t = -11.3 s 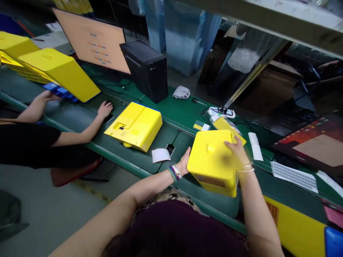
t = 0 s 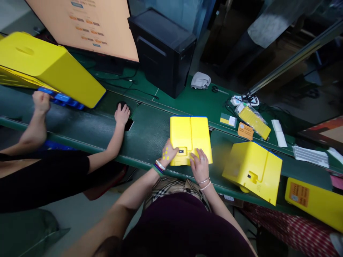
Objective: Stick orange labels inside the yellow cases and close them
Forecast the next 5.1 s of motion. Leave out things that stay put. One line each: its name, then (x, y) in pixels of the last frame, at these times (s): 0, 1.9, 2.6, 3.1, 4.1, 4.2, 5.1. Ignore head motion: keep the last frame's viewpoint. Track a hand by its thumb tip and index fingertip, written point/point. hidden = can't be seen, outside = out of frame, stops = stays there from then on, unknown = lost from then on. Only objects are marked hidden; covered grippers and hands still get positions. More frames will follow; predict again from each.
orange printed label: (245, 131) (248, 126) (215, 122) (188, 142) (181, 142) (181, 141) (174, 134)
right hand: (191, 159)/(190, 154) (244, 125)/(243, 126) (223, 132)/(220, 131) (197, 155)/(193, 146) (191, 153)/(189, 151) (191, 151)/(188, 152) (183, 147)/(183, 144)

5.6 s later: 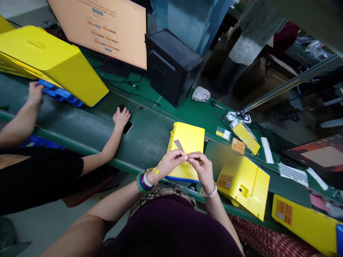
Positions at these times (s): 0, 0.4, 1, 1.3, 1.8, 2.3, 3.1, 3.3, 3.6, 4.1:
yellow plastic case with blue base: (186, 150) (186, 150) (186, 150) (186, 150) (186, 150) (187, 153) (183, 161) stops
orange printed label: (180, 147) (180, 149) (213, 159) (198, 150) (184, 152) (218, 152) (193, 148) (193, 146) stops
white label backing paper: hidden (187, 161) (147, 150) (142, 153) stops
left hand: (189, 158)/(186, 162) (187, 161)/(185, 165) (137, 155)/(135, 155) (156, 147)/(157, 143) (175, 154)/(180, 148) (177, 146)/(174, 138) (184, 144)/(181, 145) (182, 142)/(181, 144) stops
right hand: (189, 159)/(189, 159) (191, 160)/(190, 162) (220, 158)/(220, 159) (204, 158)/(202, 159) (197, 158)/(197, 159) (214, 162)/(212, 162) (202, 157)/(202, 157) (201, 154)/(202, 155) stops

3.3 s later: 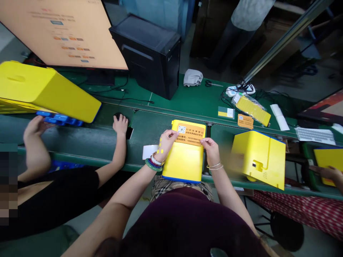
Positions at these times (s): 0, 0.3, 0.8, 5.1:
right hand: (200, 141)/(202, 142) (200, 140)/(202, 141) (200, 140)/(200, 141) (246, 123)/(246, 119)

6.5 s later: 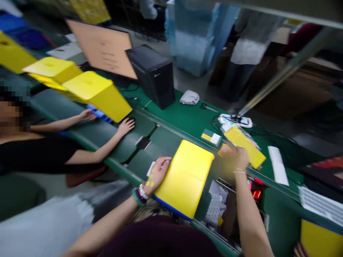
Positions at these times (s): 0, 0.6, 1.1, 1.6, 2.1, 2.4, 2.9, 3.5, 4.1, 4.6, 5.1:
yellow plastic case with blue base: (185, 178) (189, 178) (189, 178) (189, 178) (189, 178) (189, 178) (189, 178) (189, 178) (189, 178) (192, 177) (179, 184)
orange printed label: (227, 151) (182, 170) (164, 165) (158, 159) (181, 162) (199, 164) (193, 161) (175, 165) (177, 174) (227, 196) (202, 187)
white label backing paper: hidden hidden hidden hidden (155, 162) (154, 173) (157, 176) (143, 175) stops
left hand: (170, 162)/(172, 161) (172, 178)/(172, 181) (168, 181)/(171, 183) (162, 179)/(166, 181) (145, 162)/(145, 164) (144, 175)/(144, 176) (153, 181)/(164, 167) (154, 164)/(163, 152) (162, 175)/(176, 169) (173, 166)/(180, 163) (164, 169)/(170, 164)
right hand: (232, 149)/(231, 151) (188, 183)/(183, 182) (170, 185)/(170, 181) (166, 180)/(166, 179) (196, 167)/(198, 168) (207, 173)/(210, 171) (203, 176)/(207, 174) (175, 180)/(176, 179) (192, 188)/(194, 187) (214, 206)/(211, 207) (202, 207)/(203, 201)

